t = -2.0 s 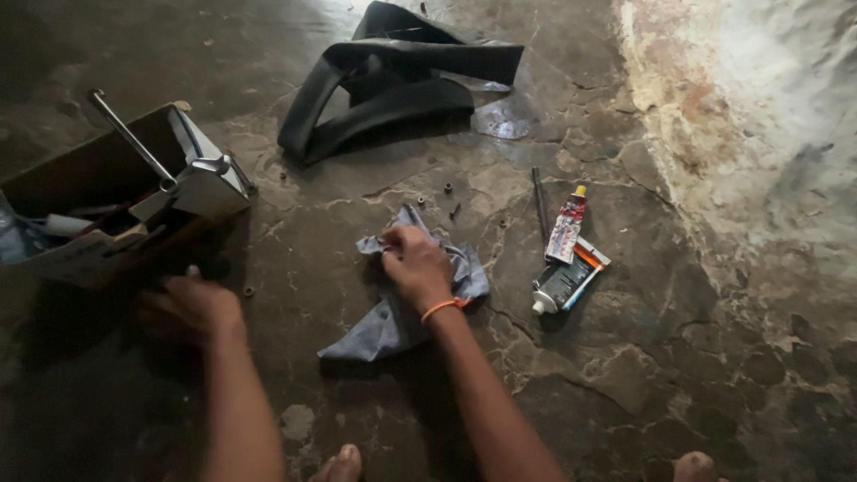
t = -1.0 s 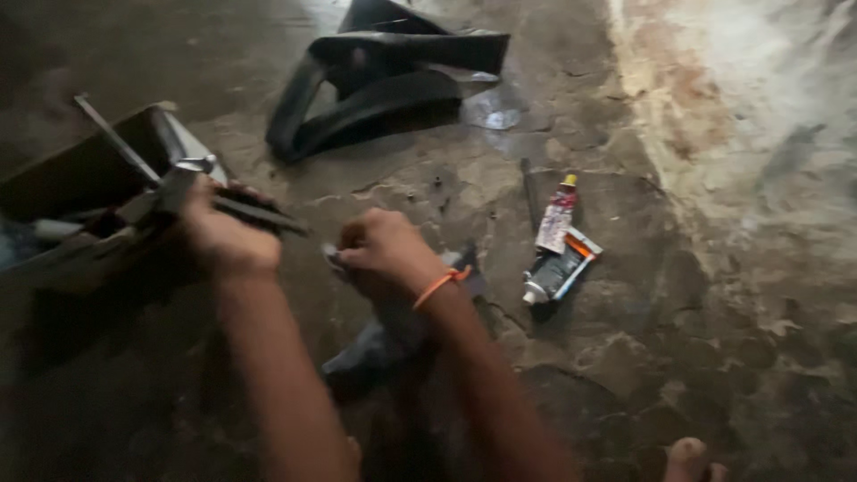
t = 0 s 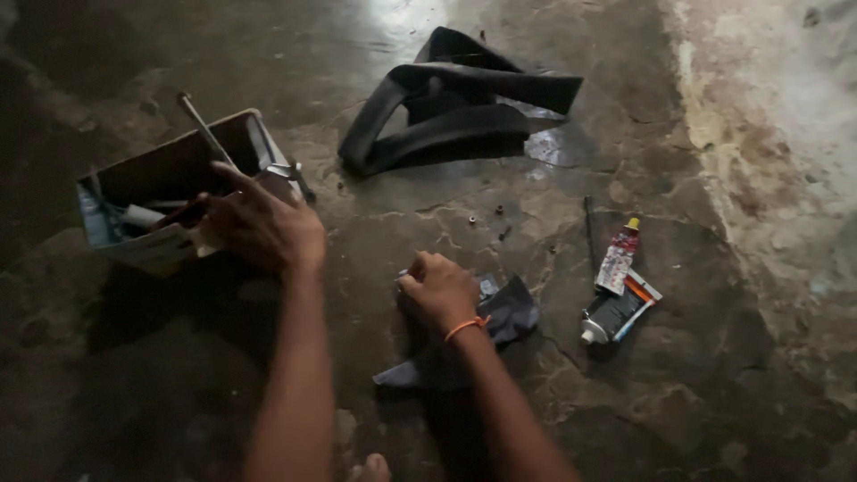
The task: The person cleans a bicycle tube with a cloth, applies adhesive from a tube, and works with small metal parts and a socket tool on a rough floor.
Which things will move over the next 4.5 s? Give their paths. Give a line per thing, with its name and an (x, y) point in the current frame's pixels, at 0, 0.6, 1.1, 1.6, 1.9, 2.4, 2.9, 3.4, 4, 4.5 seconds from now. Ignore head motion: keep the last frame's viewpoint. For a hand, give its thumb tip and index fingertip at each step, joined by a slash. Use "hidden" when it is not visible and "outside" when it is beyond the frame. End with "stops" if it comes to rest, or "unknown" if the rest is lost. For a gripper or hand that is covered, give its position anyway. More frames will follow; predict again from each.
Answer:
grey-blue cloth: (453, 341) (445, 342) (460, 342) (436, 346) (423, 361) (456, 338) (482, 302) (462, 328) (459, 304) (464, 321)
red adhesive tube with yellow cap: (619, 257) (619, 257) (619, 257) (619, 257) (632, 241) (546, 235) (449, 229) (435, 238) (412, 228) (431, 234)
left hand: (287, 195)/(217, 165) (308, 198)/(263, 160) (387, 189)/(342, 154) (644, 270)/(635, 205) (648, 267)/(652, 233) (614, 215)/(620, 196) (442, 178)/(451, 182) (438, 211)/(432, 204) (408, 222)/(425, 215) (426, 226)/(445, 223)
right hand: (401, 280)/(414, 274) (404, 286)/(413, 278) (407, 297)/(418, 289) (560, 386)/(574, 369) outside outside outside (459, 255)/(458, 243) (495, 226)/(481, 244) (459, 251)/(460, 230)

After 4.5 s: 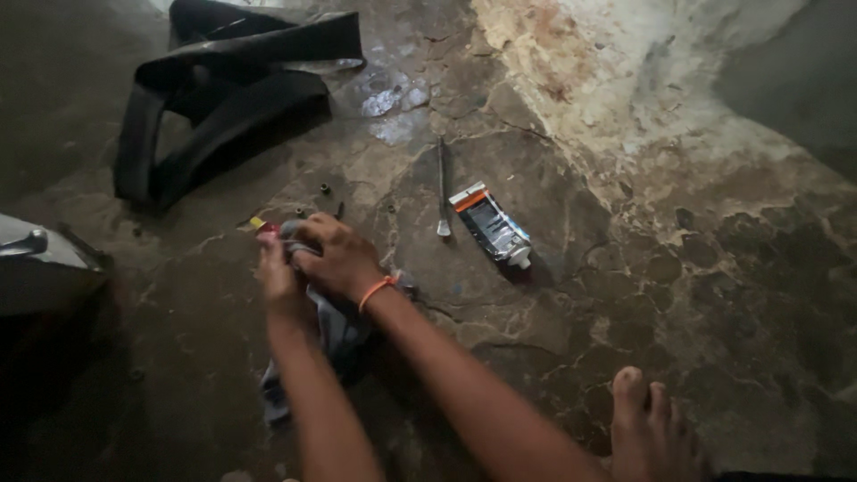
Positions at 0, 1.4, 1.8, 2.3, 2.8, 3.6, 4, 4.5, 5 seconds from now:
grey-blue cloth: (335, 321) (319, 344) (317, 328) (325, 312) (330, 304) (335, 303) (342, 300) (341, 298) (345, 293)
red adhesive tube with yellow cap: (279, 238) (256, 252) (267, 246) hidden hidden hidden hidden hidden hidden
left hand: (262, 235)/(287, 222) (240, 260)/(261, 229) (276, 258)/(272, 235) (290, 237)/(305, 236) (293, 240)/(313, 236) (301, 237)/(315, 224) (304, 238)/(323, 232) (303, 231)/(320, 218) (302, 217)/(318, 219)
right hand: (298, 253)/(294, 229) (273, 282)/(272, 261) (264, 258)/(238, 230) (287, 208)/(292, 199) (287, 208)/(284, 210) (299, 205)/(298, 208) (307, 201)/(305, 207) (303, 202)/(307, 205) (346, 191)/(340, 192)

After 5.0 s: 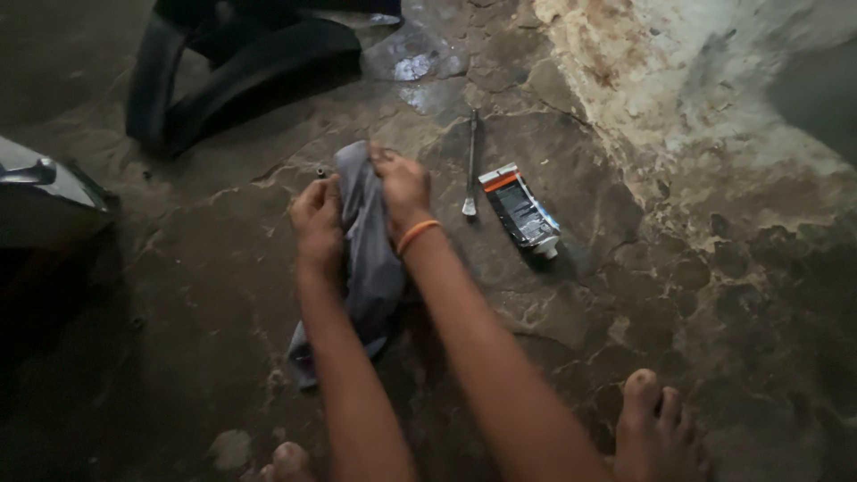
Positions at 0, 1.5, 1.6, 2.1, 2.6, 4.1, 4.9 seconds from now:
grey-blue cloth: (366, 261) (348, 301) (348, 299) (362, 297) (346, 298) (370, 277) (372, 269)
black and orange adhesive tube with white cap: (521, 210) (521, 210) (521, 210) (521, 210) (521, 210) (382, 118) (337, 173)
left hand: (331, 177)/(346, 181) (31, 251)/(57, 231) (27, 252)/(55, 233) (285, 138)/(246, 123) (574, 184)/(550, 118) (340, 121)/(346, 135) (280, 186)/(323, 167)
right hand: (378, 155)/(371, 156) (341, 198)/(359, 200) (344, 197)/(361, 201) (352, 199)/(370, 202) (358, 195)/(372, 200) (360, 185)/(371, 184) (325, 215)/(315, 191)

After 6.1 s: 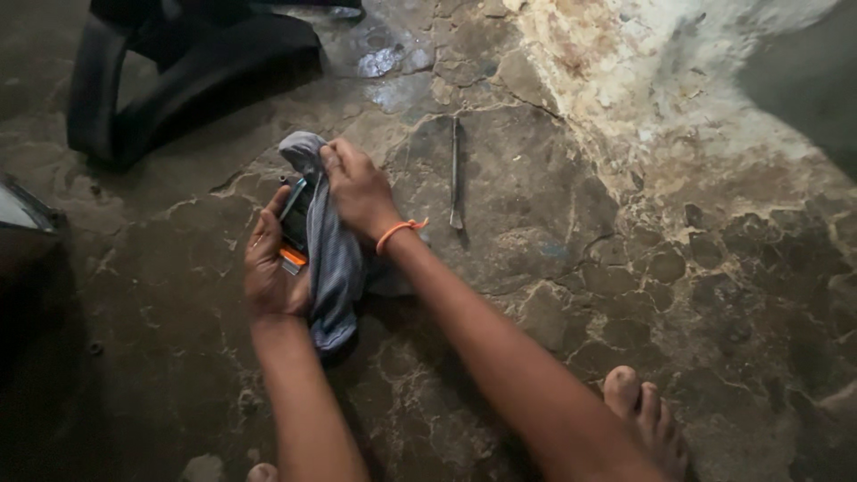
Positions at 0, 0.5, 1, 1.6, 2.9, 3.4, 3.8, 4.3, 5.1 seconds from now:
grey-blue cloth: (335, 254) (334, 243) (326, 287) (311, 295) (299, 300) stops
black and orange adhesive tube with white cap: (299, 214) (267, 194) (282, 168) outside outside outside hidden hidden hidden
left hand: (266, 209)/(290, 186) (251, 192)/(266, 181) (254, 174)/(250, 171) outside outside outside outside outside outside
right hand: (329, 152)/(330, 156) (347, 174)/(323, 181) (292, 239)/(275, 224) (306, 222)/(303, 214) (293, 223)/(293, 217) stops

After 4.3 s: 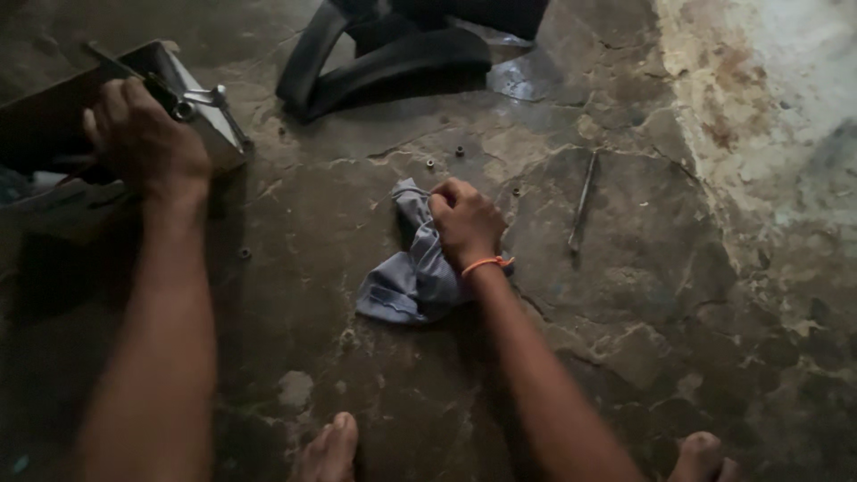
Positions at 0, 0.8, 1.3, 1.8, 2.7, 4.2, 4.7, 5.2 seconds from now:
grey-blue cloth: (412, 265) (414, 266) (415, 266) (417, 268) (422, 293) (406, 263) (490, 197) (491, 196)
flat-tipped metal tyre lever: (584, 201) (584, 201) (584, 201) (584, 201) (584, 201) (556, 166) (517, 168) (469, 170)
long metal socket wrench: (134, 76) (139, 73) (125, 66) (149, 76) (331, 39) stops
left hand: (165, 93)/(150, 88) (187, 99)/(152, 100) (180, 100)/(140, 131) (164, 140)/(158, 120) (515, 175)/(498, 133) (548, 161)/(550, 181) (474, 181)/(481, 187) (483, 184)/(484, 200)
right hand: (437, 196)/(436, 193) (437, 199)/(436, 197) (438, 201)/(437, 199) (439, 204)/(438, 202) (441, 208)/(448, 200) (435, 218)/(440, 219) (534, 151)/(523, 145) (529, 142)/(501, 142)

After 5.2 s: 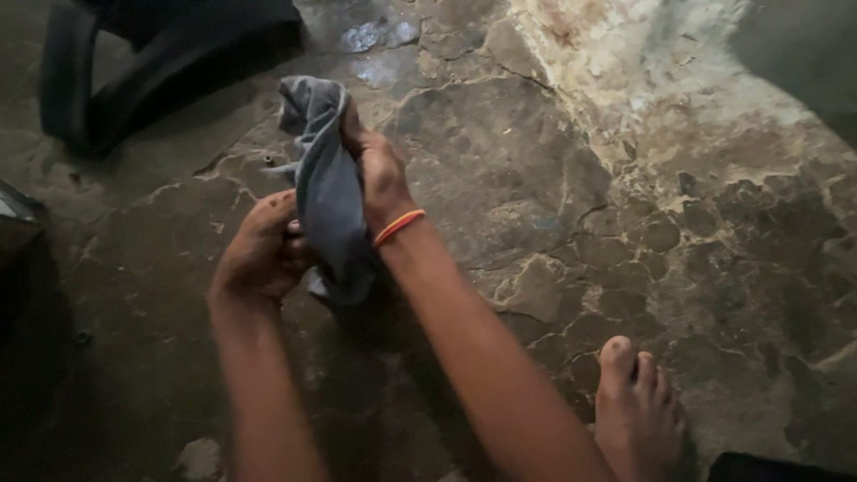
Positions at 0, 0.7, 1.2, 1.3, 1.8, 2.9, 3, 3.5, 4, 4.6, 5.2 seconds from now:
grey-blue cloth: (329, 187) (267, 217) (289, 229) (288, 229) (302, 249) (304, 235) (295, 221) (290, 215) (307, 179) (298, 179) (314, 196)
flat-tipped metal tyre lever: (281, 171) (235, 161) (201, 153) (178, 152) (168, 167) (140, 186) (193, 172) (248, 165) (262, 157) (258, 165) (232, 180)
left hand: (304, 184)/(313, 203) (170, 137)/(202, 105) (183, 151)/(215, 119) (153, 155)/(182, 121) (134, 162)/(135, 128) (108, 171)/(149, 167) (165, 168)/(177, 170) (245, 179)/(267, 172) (252, 156)/(272, 143) (255, 173)/(266, 166) (193, 179)/(198, 193)
right hand: (348, 111)/(315, 121) (266, 189)/(261, 160) (257, 170)/(252, 144) (251, 174)/(253, 152) (270, 178)/(287, 207) (288, 152)/(298, 172) (276, 138)/(275, 148) (301, 132)/(309, 118) (317, 87)/(333, 80) (314, 93)/(299, 110) (364, 134)/(357, 142)

